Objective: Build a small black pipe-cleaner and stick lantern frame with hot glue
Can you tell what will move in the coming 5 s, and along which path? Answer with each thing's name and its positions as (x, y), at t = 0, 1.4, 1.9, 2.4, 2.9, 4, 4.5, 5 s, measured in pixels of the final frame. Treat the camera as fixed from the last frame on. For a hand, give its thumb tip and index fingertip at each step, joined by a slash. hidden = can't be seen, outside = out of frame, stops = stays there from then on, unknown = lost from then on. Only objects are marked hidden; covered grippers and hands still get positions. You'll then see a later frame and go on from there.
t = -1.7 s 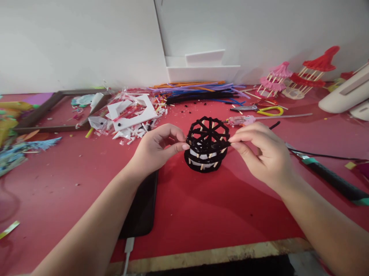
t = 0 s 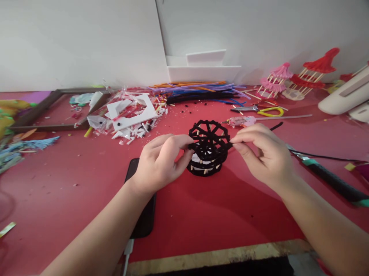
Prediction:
black pipe-cleaner and stick lantern frame: (208, 147) (207, 146) (204, 149) (204, 150) (204, 149) (202, 150) stops
long black pipe cleaner: (232, 144) (232, 144) (224, 155) (224, 155) (223, 155) (222, 156) (216, 159) (217, 159)
left hand: (186, 149)/(192, 144) (189, 150)/(195, 143) (204, 162)/(207, 155) (204, 162)/(206, 157) (202, 159)/(205, 158) (205, 165)/(206, 150) (207, 163)/(210, 159) (206, 165)/(206, 155)
right hand: (235, 143)/(232, 146) (235, 143)/(232, 146) (229, 155)/(225, 158) (228, 156)/(224, 157) (227, 156)/(225, 157) (225, 157)/(223, 159) (222, 163)/(216, 164) (222, 162)/(217, 162)

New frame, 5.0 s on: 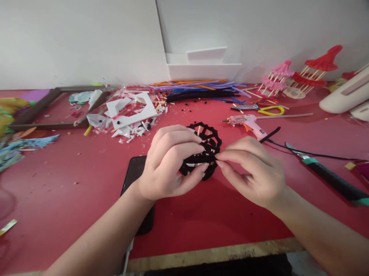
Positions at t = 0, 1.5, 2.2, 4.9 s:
long black pipe cleaner: (216, 158) (218, 163) (218, 161) (260, 190)
pink hot glue gun: (247, 122) (247, 122) (247, 122) (274, 173)
left hand: (205, 163)/(205, 154) (209, 163)/(209, 157) (206, 163)/(209, 157) (192, 165)/(201, 163)
right hand: (222, 161)/(216, 161) (225, 167)/(217, 170) (224, 164)/(219, 166) (250, 169)/(248, 167)

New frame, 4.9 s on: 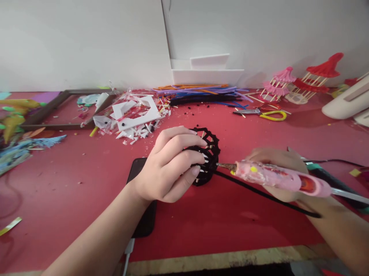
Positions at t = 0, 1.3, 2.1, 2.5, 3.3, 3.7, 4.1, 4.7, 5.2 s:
long black pipe cleaner: (262, 194) (260, 193) (262, 191) (264, 190) (266, 184) (270, 185) (259, 179) (257, 176) (251, 156)
pink hot glue gun: (277, 177) (269, 178) (272, 173) (274, 171) (254, 139) (248, 130) stops
left hand: (195, 167)/(204, 165) (194, 166)/(202, 164) (193, 166)/(202, 164) (194, 166)/(203, 164) (195, 165)/(204, 164) (207, 172)/(208, 160) (205, 169)/(206, 161) (204, 168)/(208, 160) (202, 166)/(208, 160)
right hand: (252, 173)/(250, 171) (257, 172)/(257, 171) (260, 168)/(262, 167) (259, 167)/(261, 166) unknown

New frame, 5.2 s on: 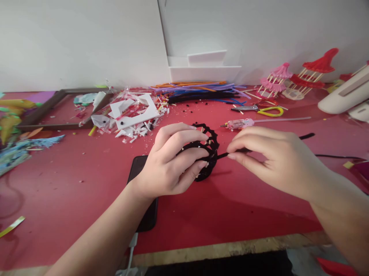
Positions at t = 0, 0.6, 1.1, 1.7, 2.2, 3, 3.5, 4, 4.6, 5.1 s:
black pipe-cleaner and stick lantern frame: (199, 152) (193, 145) (197, 151) (201, 155) (201, 156) (203, 158) (209, 161) stops
long black pipe cleaner: (248, 150) (241, 144) (241, 148) (240, 153) (237, 158) (241, 160) (239, 158) stops
left hand: (201, 161)/(207, 155) (216, 175)/(192, 121) (213, 174)/(191, 124) (210, 185)/(197, 129) (211, 179)/(207, 151) (196, 174)/(200, 150) (202, 176)/(205, 168) (205, 178)/(206, 171) (204, 176)/(207, 173) (202, 176)/(204, 166)
right hand: (235, 152)/(231, 156) (229, 146)/(230, 150) (229, 152)/(228, 156) (230, 158)/(218, 157) (226, 161)/(215, 164) (229, 161)/(220, 163) (238, 159)/(230, 163) stops

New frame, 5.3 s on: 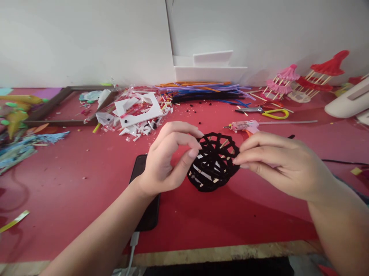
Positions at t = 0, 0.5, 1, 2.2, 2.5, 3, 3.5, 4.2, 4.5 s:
left hand: (195, 152)/(199, 153) (161, 112)/(163, 130) (202, 164)/(207, 166) (199, 158)/(201, 158) (196, 155)/(199, 163) (197, 154)/(197, 161) (192, 149)/(193, 155) (203, 169)/(203, 162) (199, 165)/(203, 165)

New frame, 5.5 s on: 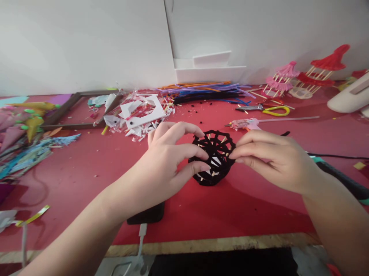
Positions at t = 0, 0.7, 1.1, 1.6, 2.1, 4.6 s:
black pipe-cleaner and stick lantern frame: (212, 157) (212, 158) (212, 157) (212, 157) (211, 157) (213, 143)
long black pipe cleaner: (240, 156) (241, 155) (241, 156) (241, 156) (240, 156) (266, 171)
pink hot glue gun: (247, 124) (247, 124) (247, 124) (247, 124) (247, 124) (276, 115)
left hand: (206, 165)/(206, 164) (202, 160)/(206, 165) (200, 156)/(205, 166) (204, 162)/(207, 155) (172, 133)/(175, 130) (205, 156)/(215, 146)
right hand: (240, 157)/(232, 161) (240, 157)/(232, 160) (241, 157)/(232, 160) (239, 158)/(232, 159) (239, 159)/(231, 160) (263, 129)/(268, 127)

